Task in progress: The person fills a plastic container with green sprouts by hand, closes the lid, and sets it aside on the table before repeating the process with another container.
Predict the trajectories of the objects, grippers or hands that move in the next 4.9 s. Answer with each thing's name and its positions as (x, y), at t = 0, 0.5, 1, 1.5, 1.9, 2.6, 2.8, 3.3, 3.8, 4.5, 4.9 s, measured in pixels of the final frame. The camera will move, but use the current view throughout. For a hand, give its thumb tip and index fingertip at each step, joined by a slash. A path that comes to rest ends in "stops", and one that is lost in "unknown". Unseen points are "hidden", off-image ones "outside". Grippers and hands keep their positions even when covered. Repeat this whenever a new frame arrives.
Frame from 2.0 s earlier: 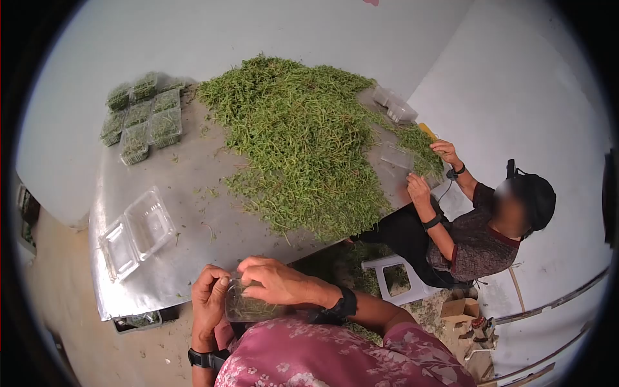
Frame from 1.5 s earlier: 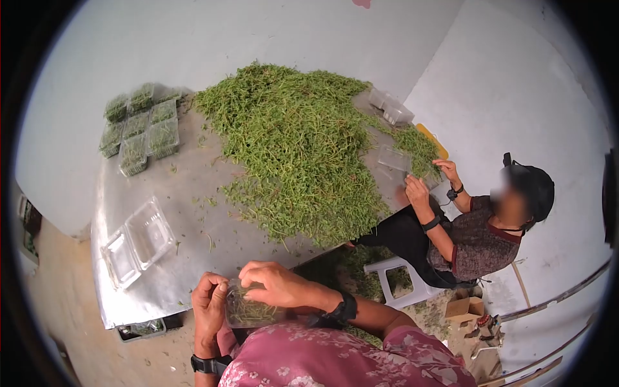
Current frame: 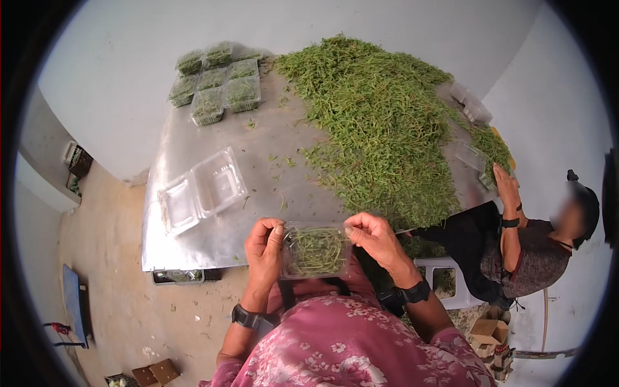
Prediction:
clear plastic clamshell container: (316, 252) (319, 252) (320, 253) (321, 250) (330, 252) (330, 253) (329, 253) (316, 208) (300, 205) stops
left hand: (280, 226)/(282, 226) (282, 226)/(285, 223) (286, 230)/(286, 235) (288, 230)/(284, 235) (297, 240)/(296, 234) (293, 242)/(292, 239) (295, 237)/(294, 233) (283, 232)/(281, 209) (291, 216)/(267, 198) stops
right hand: (346, 231)/(346, 228) (349, 227)/(347, 226) (350, 230)/(349, 228) (353, 229)/(353, 228) (359, 229)/(360, 227) (358, 233)/(360, 231) (359, 229)/(360, 227) (362, 208)/(357, 207) (337, 219)/(338, 213) (311, 250)/(307, 248) (314, 252)/(312, 251)

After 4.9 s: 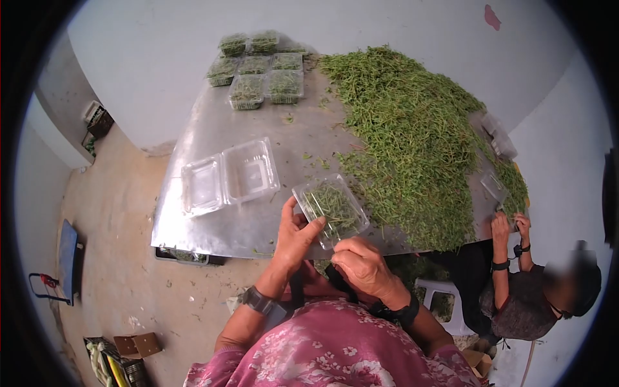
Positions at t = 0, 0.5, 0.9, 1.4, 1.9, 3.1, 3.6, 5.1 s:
left hand: (322, 218)/(299, 195) (317, 220)/(299, 195) (318, 230)/(299, 196) (323, 234)/(299, 197) stops
right hand: (339, 259)/(338, 258) (357, 256)/(359, 253) (385, 231)/(397, 208) (375, 236)/(373, 224) (375, 236)/(372, 226) (369, 229)/(365, 221) stops

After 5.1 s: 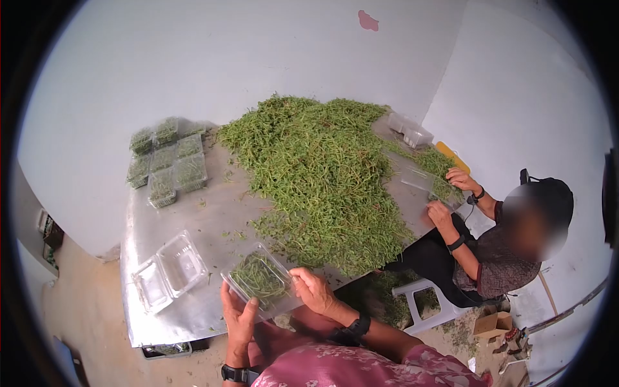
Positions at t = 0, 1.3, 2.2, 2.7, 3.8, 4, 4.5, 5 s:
clear plastic clamshell container: (259, 278) (217, 159) (171, 156) (162, 147) stops
stack of empty clear clamshell containers: (170, 272) (170, 272) (170, 272) (170, 272) (181, 267) (186, 269) stops
left hand: (255, 300)/(229, 275) (200, 311)/(198, 306) (203, 313)/(200, 307) (202, 312)/(197, 304) (199, 309)/(197, 303) (198, 307)/(196, 302) (218, 293)/(212, 281) (216, 285)/(212, 283)
right hand: (294, 280)/(291, 273) (239, 159)/(236, 160) (184, 152)/(181, 156) (164, 172)/(163, 173) (218, 278)/(213, 270) (225, 283)/(220, 275) (228, 285)/(224, 263) (224, 285)/(223, 262)

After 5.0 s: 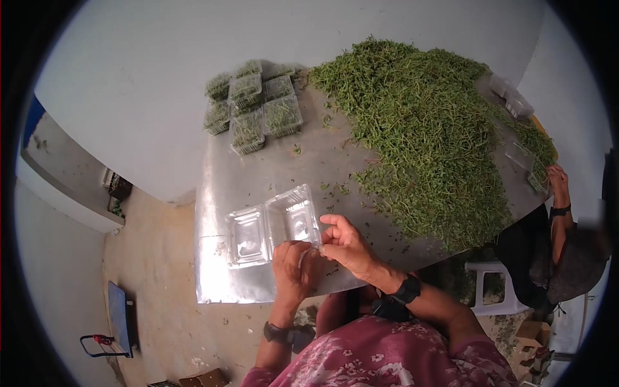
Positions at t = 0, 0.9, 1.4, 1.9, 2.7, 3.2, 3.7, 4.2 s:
stack of empty clear clamshell containers: (274, 227) (268, 234) (269, 234) (261, 244) (255, 247) (265, 244) (239, 248) (226, 230)
clear plastic clamshell container: hidden hidden hidden hidden (258, 245) (258, 239) (254, 238) (284, 221)
left hand: (312, 249)/(308, 247) (319, 268)/(307, 257) (316, 263)/(308, 256) (304, 280)/(299, 266) (290, 276)/(289, 265) (241, 265)/(243, 260) (259, 276)/(254, 272) (308, 284)/(307, 279)
right hand: (321, 249)/(321, 221) (317, 254)/(314, 232) (316, 254)/(314, 231) (310, 266)/(308, 239) (302, 269)/(303, 239) (309, 269)/(312, 246) (288, 265)/(300, 239) (292, 243)/(283, 226)

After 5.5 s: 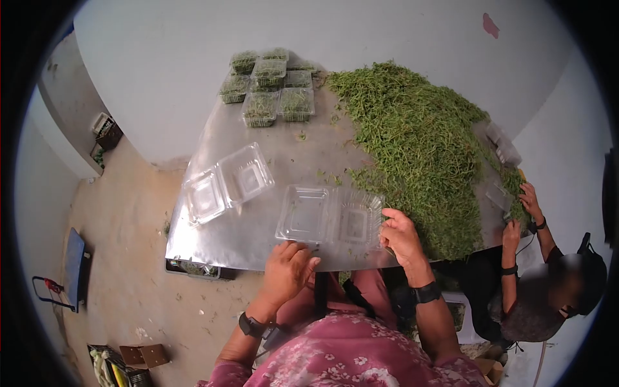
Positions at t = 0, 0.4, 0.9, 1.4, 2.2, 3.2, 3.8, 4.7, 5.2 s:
clear plastic clamshell container: (331, 216) (328, 210) (344, 208) (332, 221) (325, 216) (322, 216) (322, 217) (321, 220) (318, 214)
handful of green sprouts: hidden hidden hidden hidden hidden hidden hidden (426, 178) (445, 176)
left hand: (315, 261)/(309, 253) (326, 254)/(307, 222) (331, 240)/(303, 203) (312, 234)/(297, 210) (314, 232)/(293, 209) (314, 232)/(291, 209) (313, 233)/(292, 211) (312, 233)/(292, 212) (313, 231)/(289, 209)
right hand: (380, 230)/(382, 212) (380, 224)/(377, 206) (372, 222)/(369, 204) (416, 198)/(419, 182) (447, 175)/(451, 163) (429, 206)/(430, 175) (443, 177)/(447, 172) (431, 189)/(424, 178) (443, 180)/(446, 169)

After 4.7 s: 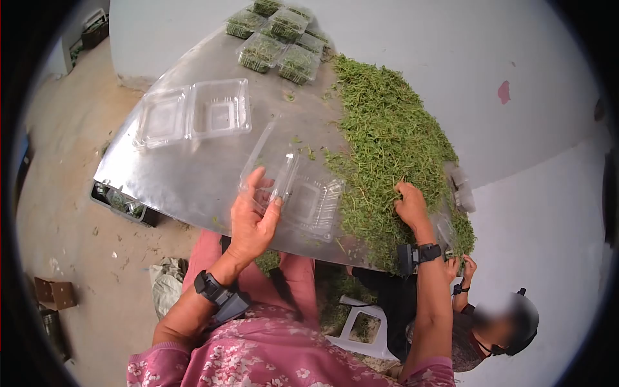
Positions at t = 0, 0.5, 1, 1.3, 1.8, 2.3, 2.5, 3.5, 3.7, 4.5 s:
clear plastic clamshell container: (292, 190) (291, 181) (292, 182) (291, 180) (291, 181) (288, 180) (287, 177) (296, 179) (299, 179) (300, 183)
handful of green sprouts: (398, 189) (414, 195) (420, 184) (365, 184) (330, 183) (310, 195) (301, 196) (310, 199) stops
right hand: (398, 201)/(396, 188) (412, 197)/(417, 188) (417, 184)/(416, 180) (373, 181)/(371, 173) (358, 170)/(360, 159) (325, 198)/(322, 173) (312, 202)/(305, 186) (334, 187)/(334, 169) (355, 207)/(360, 194) (348, 203)/(352, 191)

